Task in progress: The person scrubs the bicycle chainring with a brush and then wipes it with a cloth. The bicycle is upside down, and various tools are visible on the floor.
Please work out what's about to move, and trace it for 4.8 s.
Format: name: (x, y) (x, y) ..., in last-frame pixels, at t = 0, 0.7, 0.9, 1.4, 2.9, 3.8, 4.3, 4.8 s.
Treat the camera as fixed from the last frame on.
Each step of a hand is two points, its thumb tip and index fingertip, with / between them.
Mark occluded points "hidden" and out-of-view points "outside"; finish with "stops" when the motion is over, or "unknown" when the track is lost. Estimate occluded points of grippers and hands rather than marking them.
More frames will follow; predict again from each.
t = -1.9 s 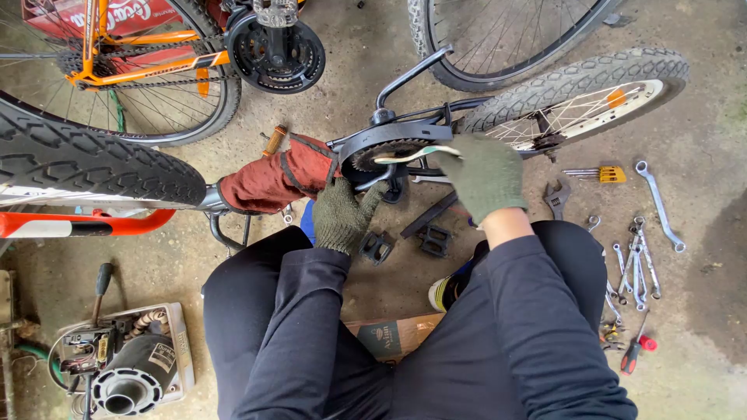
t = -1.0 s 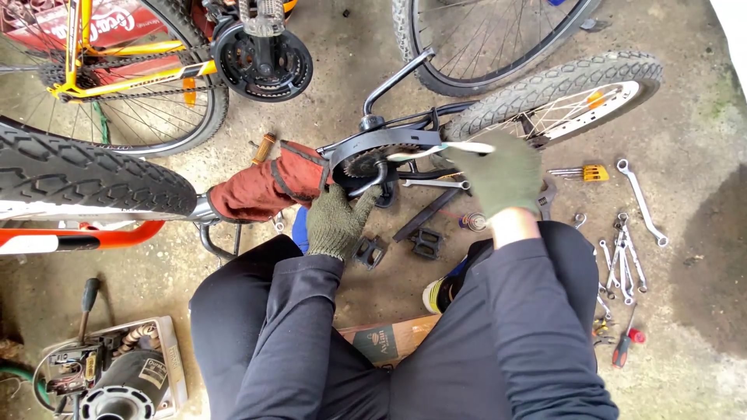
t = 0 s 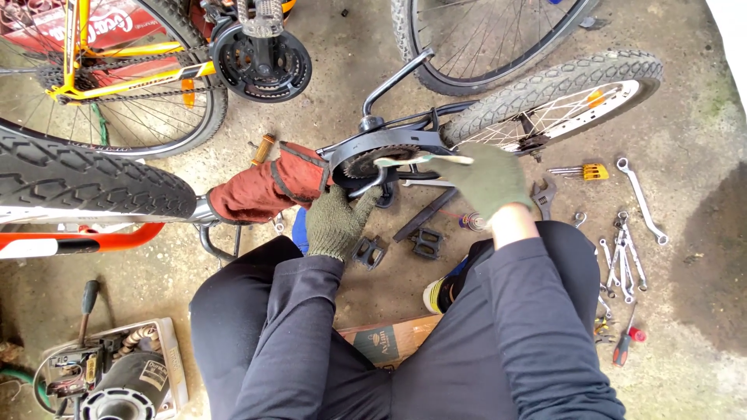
white and green toothbrush: (423, 159) (411, 154) (431, 144) (430, 143) (425, 145) (422, 146) (424, 145) (415, 148)
left hand: (364, 188)/(356, 201) (372, 194)/(353, 203) (370, 193)/(355, 200) (370, 193)/(355, 199) (362, 178)/(320, 148) (359, 187)/(333, 144) (373, 174)/(337, 132) (346, 174)/(336, 135)
right hand: (426, 161)/(455, 152) (415, 160)/(444, 157) (438, 150)/(471, 136) (435, 149)/(468, 135) (432, 153)/(463, 142) (421, 153)/(455, 144) (422, 149)/(457, 152) (408, 148)/(448, 150)

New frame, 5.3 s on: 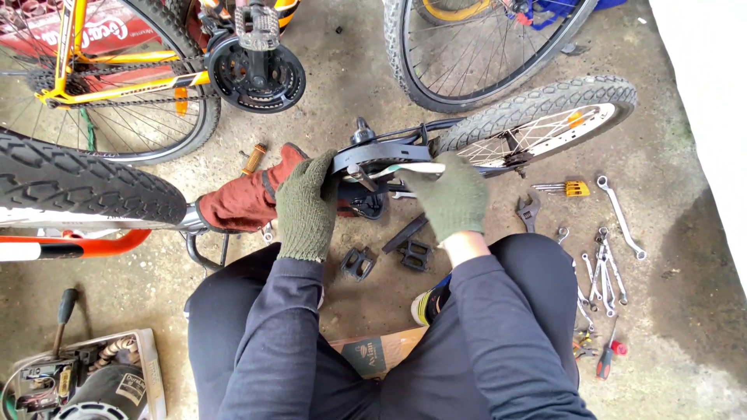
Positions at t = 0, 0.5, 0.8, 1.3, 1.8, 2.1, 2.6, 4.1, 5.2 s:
white and green toothbrush: (402, 167) (404, 171) (429, 163) (431, 161) (429, 164) (435, 158) (435, 160) (444, 159) (431, 158)
left hand: (337, 180)/(336, 153) (344, 183)/(340, 150) (353, 183)/(340, 154) (342, 182)/(339, 150) (346, 180)/(340, 155) (341, 183)/(333, 158) (348, 176)/(340, 152) stops
right hand: (401, 169)/(428, 180) (403, 178)/(433, 185) (431, 168)/(477, 170) (439, 168)/(465, 161) (424, 171)/(453, 164) (433, 169)/(459, 158) (441, 164)/(465, 160) (468, 149)/(478, 165) (436, 166)/(469, 165)

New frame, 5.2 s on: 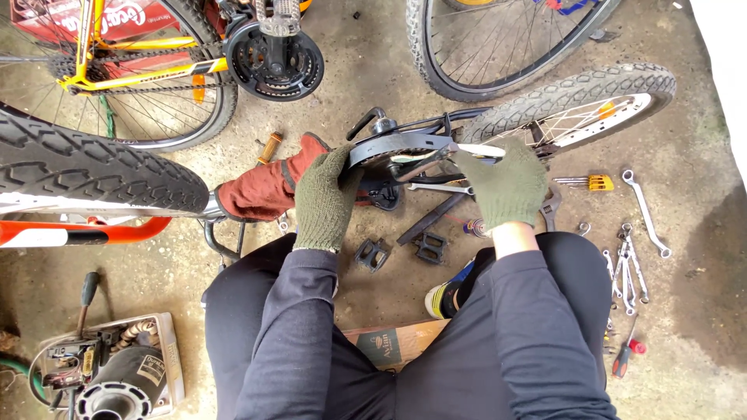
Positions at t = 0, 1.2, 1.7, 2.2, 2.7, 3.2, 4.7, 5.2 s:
white and green toothbrush: (449, 149) (424, 164) (475, 167) (426, 164) (439, 181) (443, 179) (440, 185) (435, 188)
left hand: (362, 169)/(353, 149) (358, 172)/(346, 145) (395, 164)/(395, 141) (405, 170)/(404, 146) (410, 167)/(411, 140) (416, 172)/(418, 140) (420, 171)/(418, 135) (415, 171)/(421, 142)
right hand: (455, 158)/(490, 157) (431, 172)/(458, 182) (484, 208)/(486, 204) (427, 206)/(419, 215) (439, 232)/(429, 234) (444, 220)/(444, 207) (443, 217)/(452, 202) (433, 234)/(431, 220)

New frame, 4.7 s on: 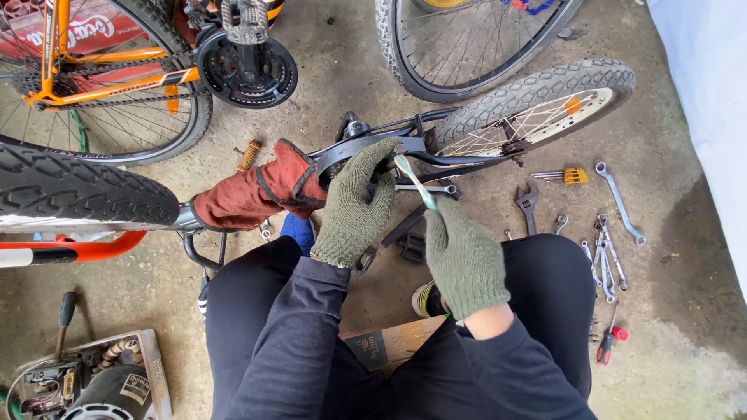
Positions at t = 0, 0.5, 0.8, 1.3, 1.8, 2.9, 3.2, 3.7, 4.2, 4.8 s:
white and green toothbrush: (418, 184) (412, 188) (404, 181) (419, 163) (414, 168) (385, 181) (380, 185) (402, 191) (379, 209) (367, 212)
left hand: (396, 171)/(392, 137) (391, 172)/(395, 143) (380, 174)/(398, 142) (409, 185)/(397, 147) (399, 179)/(397, 155) (334, 186)/(319, 175) (313, 189)/(304, 185) (323, 187)/(314, 189) (328, 190)/(321, 196) (328, 185)/(321, 192)
right hand: (422, 216)/(430, 201) (414, 233)/(411, 219) (415, 192)/(422, 176) (429, 152)/(431, 135) (419, 166)/(428, 135) (397, 203)/(403, 197) (386, 215)/(393, 217) (398, 212)/(392, 222) (385, 199)/(389, 228) (372, 206)/(384, 235)

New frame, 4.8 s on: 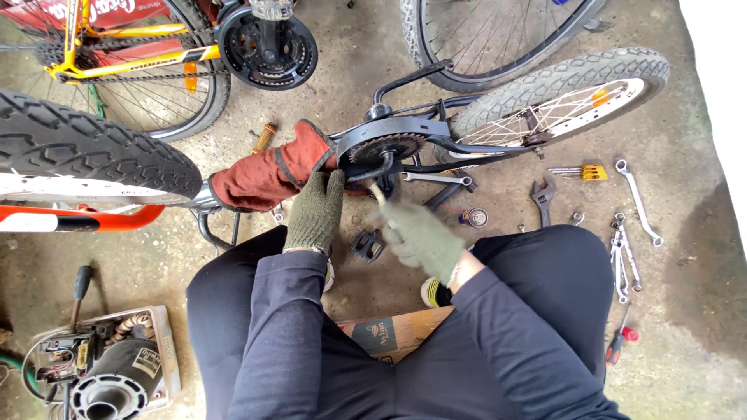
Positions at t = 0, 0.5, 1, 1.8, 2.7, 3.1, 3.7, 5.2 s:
white and green toothbrush: (381, 199) (409, 184) (386, 181) (414, 172) (374, 180) (388, 178) stops
left hand: (341, 172)/(334, 178) (342, 172)/(336, 178) (345, 181)/(335, 180) (354, 178)/(333, 168) (326, 164)/(329, 135) (345, 166)/(348, 132) (360, 170)/(352, 135) (350, 155)/(351, 145)
right hand: (385, 194)/(396, 224) (410, 178)/(420, 212) (397, 208)/(413, 213) (417, 204)/(426, 204) (377, 226)/(382, 228) (380, 214)/(390, 218) (389, 215)/(386, 217) (393, 215)/(390, 204)

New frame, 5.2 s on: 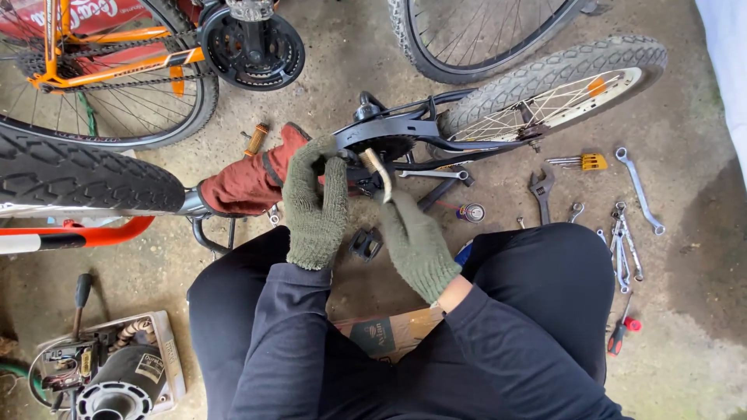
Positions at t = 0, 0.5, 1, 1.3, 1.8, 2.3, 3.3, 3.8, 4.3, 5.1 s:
white and green toothbrush: (383, 175) (390, 181) (382, 177) (381, 181) (387, 183) (383, 173) (391, 180) (390, 181) (385, 180) (382, 204)
left hand: (339, 155)/(340, 145) (346, 157)/(341, 143) (346, 159)/(342, 143) (350, 157)/(342, 151) (354, 166)/(347, 155) (351, 168)/(347, 148) (359, 169)/(352, 153) (356, 172)/(356, 149) (351, 169)/(354, 147) (364, 175)/(358, 151)
right hand: (387, 214)/(384, 203) (373, 207)/(376, 210) (365, 215)/(378, 197) (373, 220)/(370, 209) (376, 216)/(370, 221) (378, 208)/(371, 224) (370, 210)/(372, 223) (375, 219)/(375, 226) (365, 215)/(372, 226) (384, 222)/(395, 228)

